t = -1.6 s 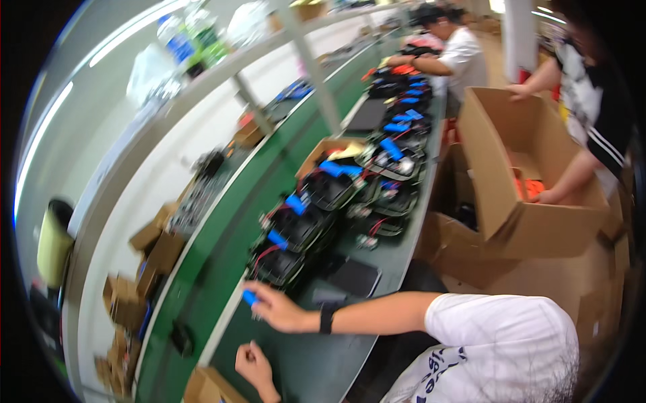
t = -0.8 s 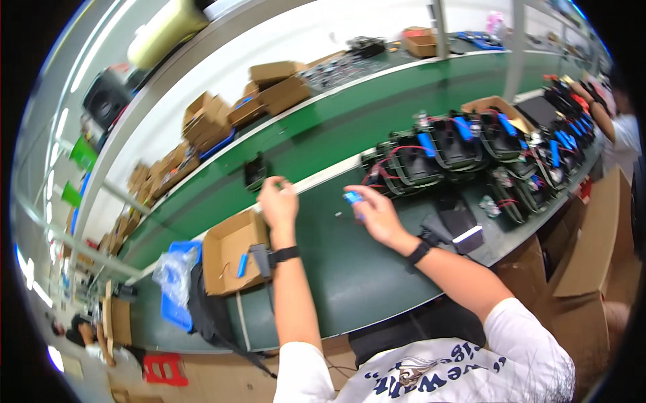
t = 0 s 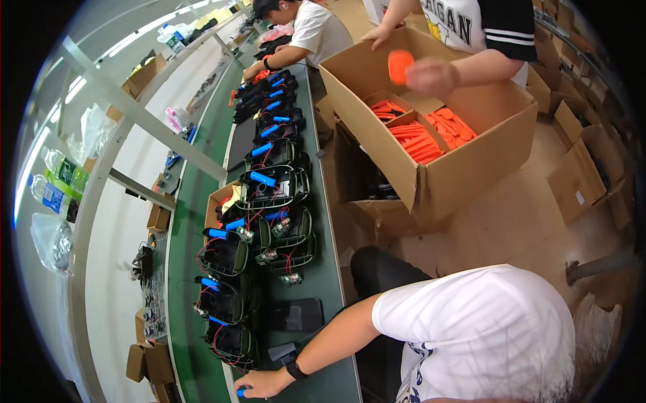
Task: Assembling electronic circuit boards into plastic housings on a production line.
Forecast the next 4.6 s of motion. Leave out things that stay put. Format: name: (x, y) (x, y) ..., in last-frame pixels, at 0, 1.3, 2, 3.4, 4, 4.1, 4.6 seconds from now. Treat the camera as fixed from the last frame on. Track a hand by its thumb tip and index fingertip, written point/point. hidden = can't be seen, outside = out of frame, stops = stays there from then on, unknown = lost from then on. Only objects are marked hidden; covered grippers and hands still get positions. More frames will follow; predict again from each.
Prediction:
dark green plastic housing: hidden hidden outside (277, 399) (286, 396) (283, 391) hidden
blue cylindrical battery with wire lead: (241, 392) (238, 394) outside (255, 400) (256, 388) (252, 387) hidden
left hand: (243, 391)/(237, 394) (259, 383)/(257, 385) outside outside outside outside (263, 390)/(268, 395)
right hand: (243, 395)/(239, 393) outside outside/(239, 399) (260, 389)/(255, 384) (260, 392)/(253, 384) (261, 394)/(252, 384) (255, 371)/(249, 372)

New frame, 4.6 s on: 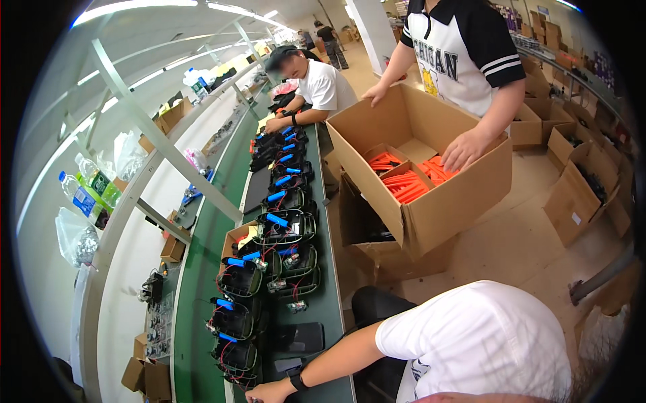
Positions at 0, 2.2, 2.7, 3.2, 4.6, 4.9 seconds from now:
right hand: (257, 402)/outside (477, 279)/(402, 259) (248, 348)/(218, 334) unknown

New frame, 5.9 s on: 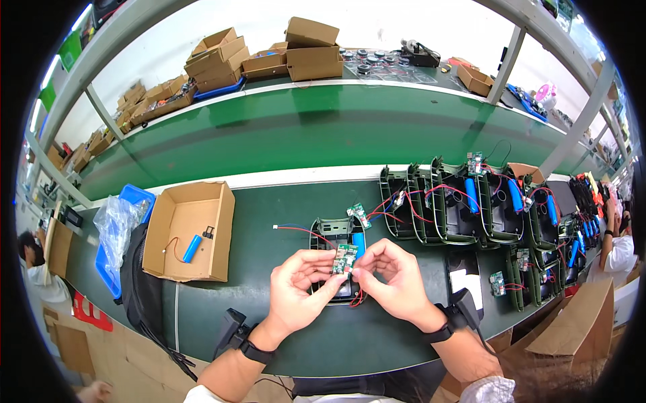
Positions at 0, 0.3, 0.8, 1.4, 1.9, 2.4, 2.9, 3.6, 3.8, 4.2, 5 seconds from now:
blue cylindrical battery with wire lead: (358, 245) (358, 245) (358, 245) (358, 245) (358, 245) (358, 245) (358, 245) (358, 245) (357, 251) (356, 257) (353, 269)
small green circuit board: (344, 259) (347, 260) (348, 262) (346, 271) (344, 273) (344, 275) (340, 277) (335, 261) (289, 231) (287, 231) (329, 244)
left hand: (341, 279)/(333, 253) (343, 281)/(336, 255) (341, 278)/(343, 252) (338, 282)/(344, 258) (337, 281)/(345, 261) (337, 283)/(345, 264) (333, 282)/(341, 261) (318, 266)/(324, 247) (285, 242)/(282, 218) (282, 235)/(280, 212) (317, 260)/(311, 247)
right hand: (355, 275)/(362, 265) (356, 272)/(373, 269) (360, 275)/(360, 265) (359, 284)/(349, 277) (357, 285)/(349, 276) (356, 284)/(348, 278) (353, 287)/(346, 278) (357, 271)/(358, 254) (343, 248)/(342, 236) (316, 236)/(317, 232) (345, 244)/(336, 231)

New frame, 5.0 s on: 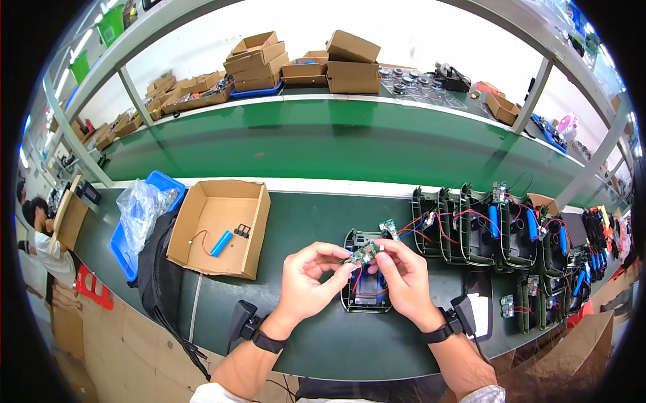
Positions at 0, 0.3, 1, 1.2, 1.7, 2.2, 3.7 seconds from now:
left hand: (350, 267)/(347, 254) (351, 267)/(347, 256) (342, 258)/(335, 245) (344, 259)/(338, 241) (350, 265)/(342, 238) (350, 265)/(343, 238) (354, 271)/(352, 256)
right hand: (378, 255)/(371, 242) (379, 254)/(372, 241) (363, 268)/(363, 261) (365, 267)/(364, 261) (365, 269)/(365, 262) (367, 267)/(376, 263) (368, 269)/(382, 260)

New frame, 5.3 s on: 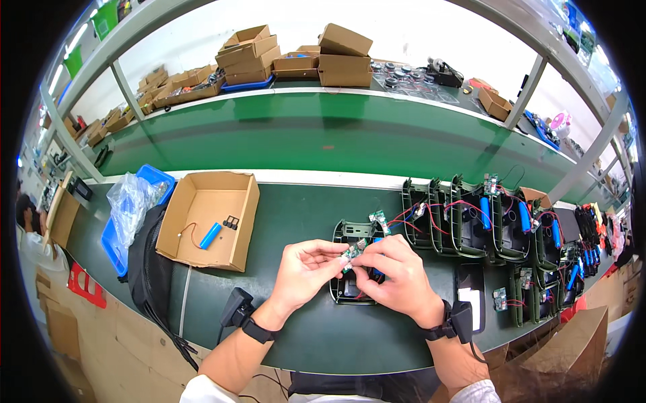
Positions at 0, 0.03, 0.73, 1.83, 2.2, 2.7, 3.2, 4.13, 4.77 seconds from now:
small green circuit board: (352, 254) (352, 254) (348, 259) (335, 251) (331, 249) (338, 252) (342, 248) stops
left hand: (343, 260)/(347, 245) (343, 260)/(347, 245) (343, 261)/(348, 252) (327, 258)/(339, 244) (330, 248)/(336, 244) (336, 252)/(341, 244) (340, 252)/(341, 242) (343, 258)/(343, 244) (342, 258)/(338, 241)
right hand: (362, 273)/(360, 263) (362, 273)/(359, 263) (357, 272)/(354, 261) (355, 238)/(362, 218) (367, 226)/(365, 216) (378, 241)/(370, 235) (364, 250)/(367, 247) (362, 253)/(365, 253) (362, 259)/(363, 251)

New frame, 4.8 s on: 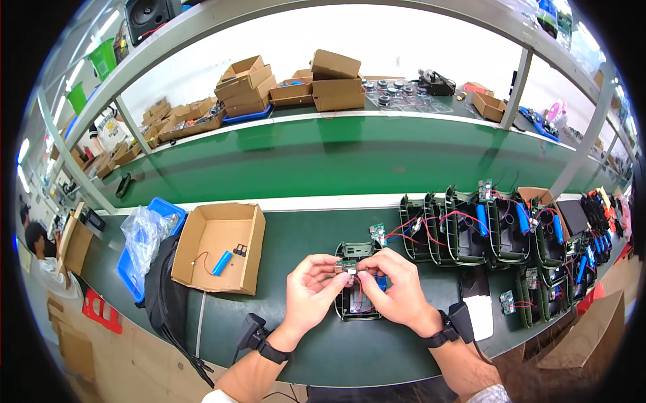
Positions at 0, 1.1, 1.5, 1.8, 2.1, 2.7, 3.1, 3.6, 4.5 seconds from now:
left hand: (344, 277)/(340, 261) (348, 282)/(336, 276) (347, 277)/(344, 267) (345, 275)/(346, 261) (344, 272)/(347, 263) (339, 270)/(347, 265) (340, 270)/(341, 256) (344, 276)/(341, 259) (346, 281)/(347, 267)

